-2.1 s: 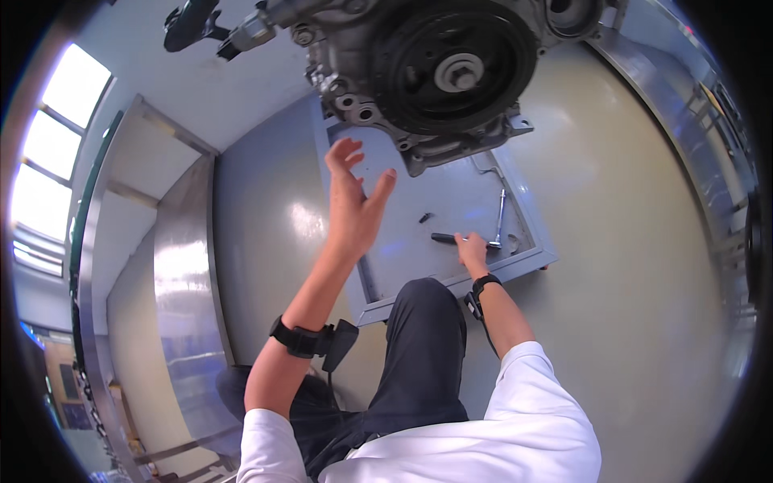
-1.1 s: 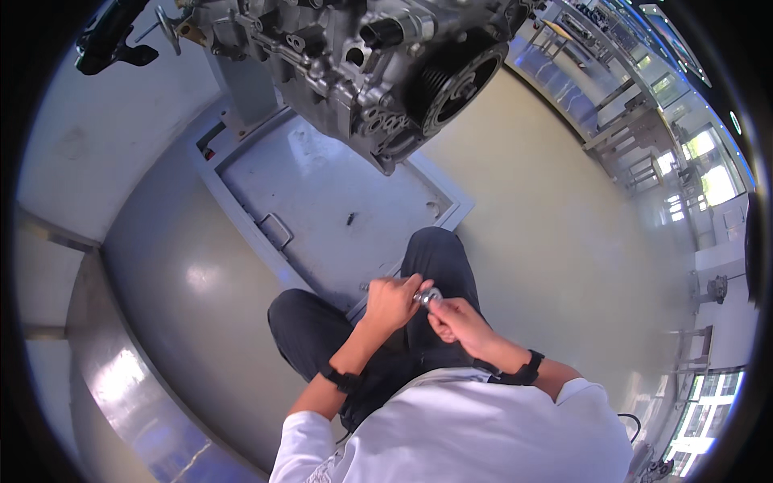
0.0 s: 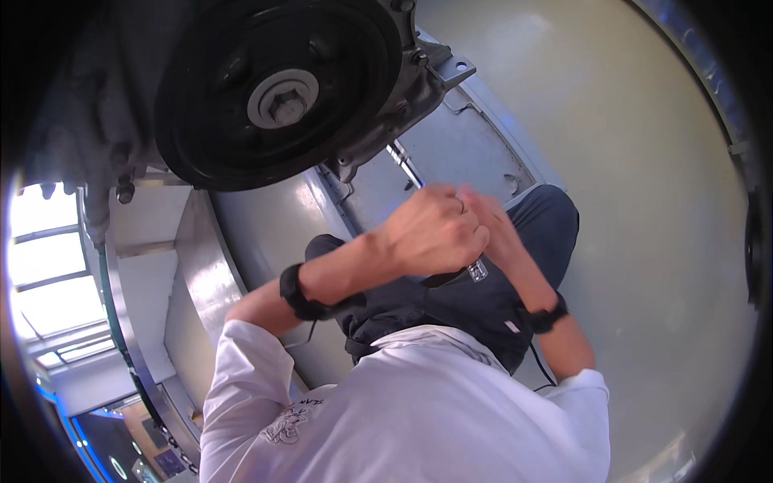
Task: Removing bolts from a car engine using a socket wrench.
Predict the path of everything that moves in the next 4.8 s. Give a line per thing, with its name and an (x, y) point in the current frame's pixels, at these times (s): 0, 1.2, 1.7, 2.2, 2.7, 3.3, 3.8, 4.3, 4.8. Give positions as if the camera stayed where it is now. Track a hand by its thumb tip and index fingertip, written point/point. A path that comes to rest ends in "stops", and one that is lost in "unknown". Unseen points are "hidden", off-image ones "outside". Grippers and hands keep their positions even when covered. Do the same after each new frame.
chrome extension bar with socket: (432, 208) (517, 130) (552, 133) (551, 140) (536, 126) (544, 125) (545, 127) (547, 124) (543, 111)
left hand: (465, 243)/(457, 238) (477, 174)/(492, 159) (477, 137)/(517, 132) (458, 126)/(495, 114) (495, 162)/(504, 160) (487, 164)/(502, 159) (482, 164)/(494, 169) (483, 162)/(506, 157) (479, 154)/(501, 144)
right hand: (462, 189)/(448, 214) (492, 212)/(503, 216) (509, 204)/(512, 199) (524, 207)/(517, 210) (512, 207)/(516, 203) (529, 207)/(520, 204) (518, 212)/(517, 205) (527, 209)/(527, 207) (523, 201)/(520, 202)

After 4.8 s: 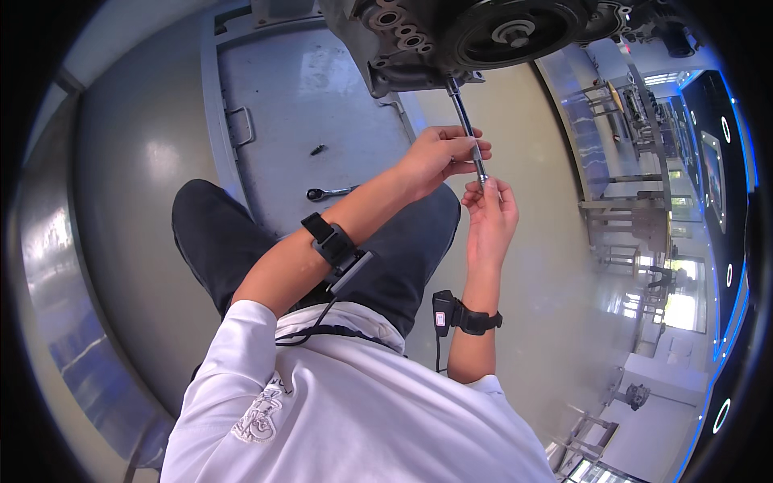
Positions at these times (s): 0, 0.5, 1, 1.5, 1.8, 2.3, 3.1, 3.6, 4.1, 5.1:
chrome extension bar with socket: (467, 130) (456, 153) (424, 142) (472, 151) (477, 154) (449, 131) (467, 137) (473, 140) (457, 138) (452, 130)
short dark bolt: hidden hidden hidden hidden (465, 96) (424, 59) (438, 68) (442, 71) (425, 69) (425, 61)
left hand: (475, 135)/(480, 136) (466, 160)/(469, 161) (421, 136)/(428, 140) (473, 139)/(473, 158) (476, 134)/(476, 154) (444, 110)/(448, 130) (474, 121)/(472, 136) (472, 128)/(472, 141) (464, 128)/(466, 139) (449, 118)/(461, 127)
right hand: (492, 177)/(483, 178) (489, 195)/(475, 197) (445, 182)/(420, 207) (498, 198)/(478, 211) (500, 198)/(480, 212) (486, 188)/(461, 199) (499, 199)/(474, 205) (512, 188)/(486, 199) (497, 190)/(467, 217) (476, 189)/(469, 194)

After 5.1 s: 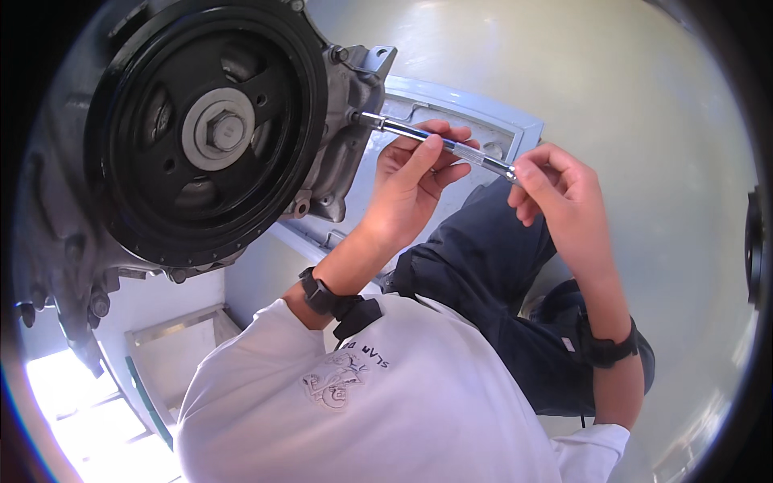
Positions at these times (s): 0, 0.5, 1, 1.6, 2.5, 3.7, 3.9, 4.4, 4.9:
chrome extension bar with socket: (440, 142) (429, 158) (439, 138) (435, 144) (440, 140) (456, 139) (442, 136) (441, 138) (445, 146)
left hand: (426, 134)/(446, 122) (414, 151)/(425, 132) (420, 135)/(432, 115) (402, 132)/(419, 117) (413, 131)/(434, 105) (437, 125)/(462, 110) (425, 113)/(453, 100) (428, 114)/(453, 97) (434, 129)/(457, 120)
right hand: (516, 168)/(520, 171) (503, 174)/(499, 181) (511, 147)/(511, 160) (510, 162)/(510, 159) (512, 165)/(508, 158) (539, 160)/(527, 164) (531, 161)/(521, 163) (526, 176)/(523, 168) (518, 183)/(514, 178)

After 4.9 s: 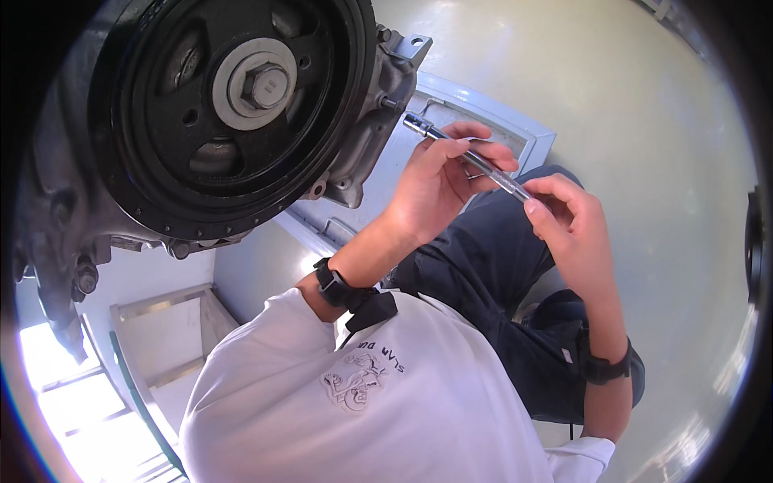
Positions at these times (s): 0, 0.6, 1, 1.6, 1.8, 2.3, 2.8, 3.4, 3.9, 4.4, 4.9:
chrome extension bar with socket: (470, 156) (491, 91) (480, 83) (477, 85) (472, 88) (483, 88) (476, 78) (497, 80) (489, 76) (491, 69) (478, 80)
short dark bolt: (390, 104) (390, 104) (390, 104) (390, 104) (390, 104) (398, 122) (445, 183) (436, 215) stops
left hand: (462, 138)/(485, 131) (465, 63)/(501, 63) (450, 53)/(486, 58) (443, 49)/(490, 46) (446, 67)/(500, 70) (387, 107)/(424, 91) (447, 172)/(456, 186) (492, 140)/(508, 159) (490, 50)/(529, 77) (489, 65)/(506, 67) (471, 64)/(489, 58)
right hand: (534, 202)/(530, 196) (576, 159)/(560, 174) (549, 127)/(545, 127) (546, 126)/(551, 147) (545, 135)/(550, 147) (545, 137)/(552, 137) (560, 125)/(552, 130) (567, 135)/(573, 121) (579, 117)/(573, 118) (585, 119)/(586, 113) (576, 113)/(570, 121)

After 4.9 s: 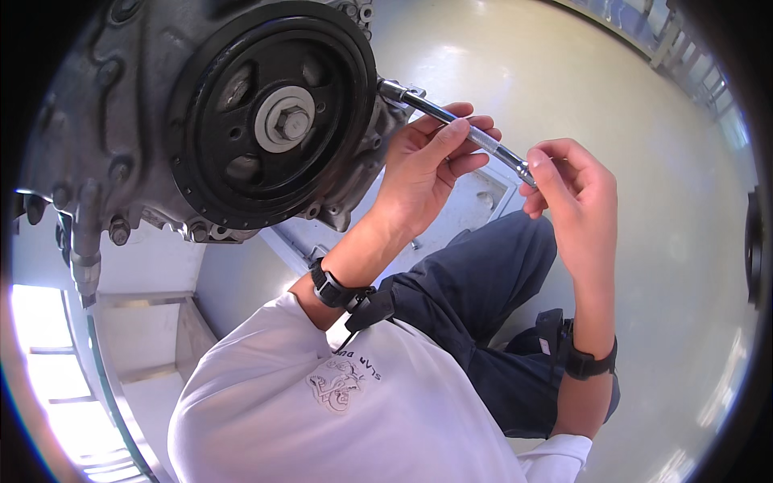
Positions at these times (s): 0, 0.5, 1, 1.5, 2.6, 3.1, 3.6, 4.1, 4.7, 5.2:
chrome extension bar with socket: (460, 126) (467, 127) (462, 127) (476, 127) (463, 129) (462, 131) (468, 130) (463, 130) (462, 134) (478, 135)
left hand: (456, 113)/(473, 109) (459, 116)/(484, 118) (463, 112)/(488, 114) (472, 118)/(495, 116) (449, 107)/(485, 105) (458, 113)/(486, 106) (459, 118)/(480, 102) (461, 115)/(478, 96) (462, 111)/(484, 98) (462, 105)/(493, 106)
right hand: (535, 153)/(533, 161) (536, 159)/(536, 163) (533, 168)/(530, 172) (548, 159)/(541, 159) (531, 159)/(523, 167) (536, 165)/(526, 168) (537, 162)/(530, 167) (524, 177)/(526, 173) (525, 174)/(530, 175) (531, 165)/(530, 172)

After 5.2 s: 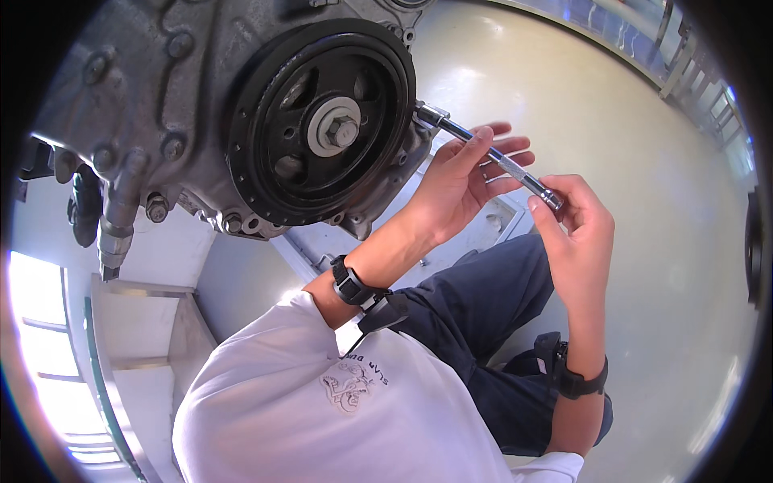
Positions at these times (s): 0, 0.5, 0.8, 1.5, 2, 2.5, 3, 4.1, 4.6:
chrome extension bar with socket: (492, 153) (482, 151) (477, 155) (532, 197) (498, 208) (398, 254) (373, 248) (348, 268) (351, 267)
short dark bolt: (418, 109) (414, 110) (416, 110) (431, 134) hidden hidden hidden hidden hidden
left hand: (478, 124)/(506, 127) (475, 138)/(497, 115) (461, 128)/(492, 106) (443, 145)/(452, 151) (431, 252)/(429, 261) (387, 281)/(447, 261) (362, 258)/(435, 267) (345, 284)/(391, 272) (362, 304)/(402, 283)
right hand: (541, 184)/(539, 191) (547, 179)/(544, 187) (527, 197)/(529, 198) (572, 198)/(577, 201) (565, 206)/(578, 222) (460, 287)/(483, 282) (462, 310)/(486, 285) (438, 364)/(466, 338) (437, 364)/(459, 346)

